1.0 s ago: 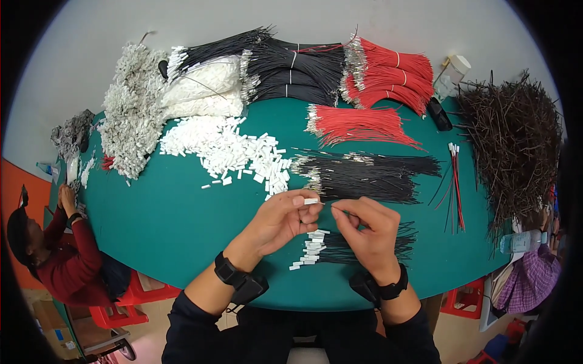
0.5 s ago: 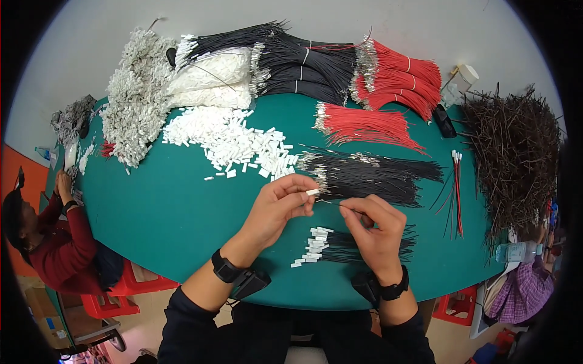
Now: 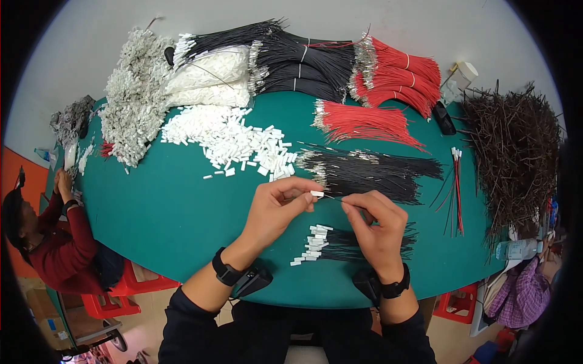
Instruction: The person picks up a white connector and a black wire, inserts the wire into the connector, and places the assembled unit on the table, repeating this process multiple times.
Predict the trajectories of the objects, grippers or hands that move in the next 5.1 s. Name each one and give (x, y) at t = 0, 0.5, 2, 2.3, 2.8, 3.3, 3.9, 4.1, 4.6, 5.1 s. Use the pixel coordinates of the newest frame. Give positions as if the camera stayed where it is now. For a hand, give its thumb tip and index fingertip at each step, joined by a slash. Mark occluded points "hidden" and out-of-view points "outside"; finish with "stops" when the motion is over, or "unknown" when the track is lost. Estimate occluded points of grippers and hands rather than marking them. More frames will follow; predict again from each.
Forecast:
white connector: (317, 194) (319, 197) (327, 221) (324, 227) stops
black wire: (344, 201) (344, 203) (349, 229) (354, 231) (354, 231) hidden hidden hidden hidden hidden
white connector: hidden hidden hidden hidden hidden (315, 187) (319, 197) stops
black wire: hidden hidden hidden hidden (360, 189) (350, 202) stops
left hand: (310, 196)/(319, 188) (311, 198)/(319, 190) (323, 218)/(323, 211) (300, 194)/(299, 183) (293, 175)/(290, 162) (302, 183)/(321, 182) (320, 204)/(327, 191) (318, 197)/(324, 188) (316, 198)/(321, 189) (316, 198)/(320, 190)
right hand: (346, 204)/(346, 198) (344, 206)/(344, 199) (348, 221)/(350, 215) (352, 198)/(355, 192) (352, 188)/(354, 182) (345, 201)/(345, 196) (342, 203)/(341, 197) (342, 205)/(343, 197) stops

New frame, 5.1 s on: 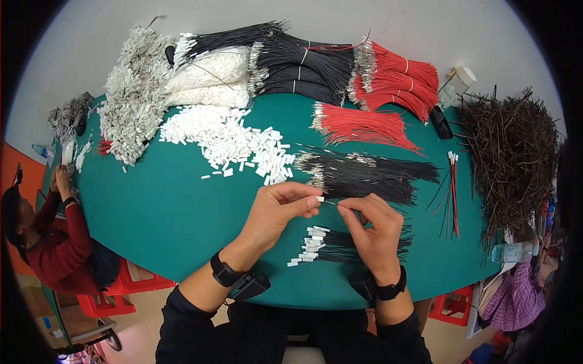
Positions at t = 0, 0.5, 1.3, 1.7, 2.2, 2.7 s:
white connector: (320, 198) (321, 199) (323, 207) (324, 208) (327, 211) (321, 229)
black wire: (344, 207) (345, 206) (346, 213) (346, 213) (348, 216) (352, 233)
left hand: (313, 199)/(318, 192) (314, 201)/(319, 193) (318, 210)/(321, 202) (318, 211)/(322, 204) (322, 214)/(324, 207) (305, 204)/(303, 194)

